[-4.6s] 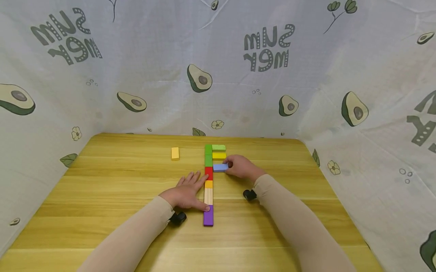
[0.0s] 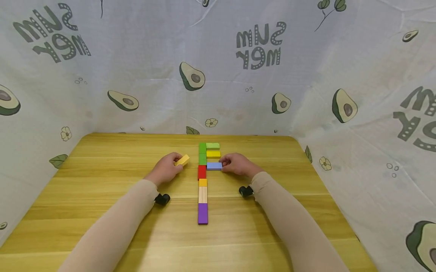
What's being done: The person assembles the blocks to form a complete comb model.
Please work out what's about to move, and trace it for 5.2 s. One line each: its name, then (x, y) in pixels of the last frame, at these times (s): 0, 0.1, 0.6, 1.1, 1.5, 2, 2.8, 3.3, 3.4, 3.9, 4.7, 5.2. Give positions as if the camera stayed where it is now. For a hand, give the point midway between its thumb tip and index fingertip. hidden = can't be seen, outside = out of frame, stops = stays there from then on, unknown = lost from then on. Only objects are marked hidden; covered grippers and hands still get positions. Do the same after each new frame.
pale orange-yellow rectangular block: (182, 161) (185, 163) (196, 168) (199, 168) (200, 167) (200, 166) (214, 176) (218, 179) stops
left hand: (189, 163) (192, 165) (202, 171) (206, 171) (206, 170) (206, 169) (221, 178) stops

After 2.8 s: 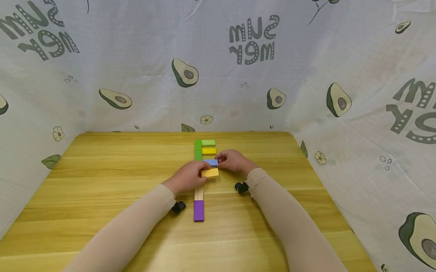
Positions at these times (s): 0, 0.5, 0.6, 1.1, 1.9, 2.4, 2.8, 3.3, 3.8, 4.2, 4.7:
left hand: (217, 175) (219, 177) (219, 177) (219, 178) (218, 177) (217, 177) (217, 176) (206, 166) (191, 164) (176, 162) unknown

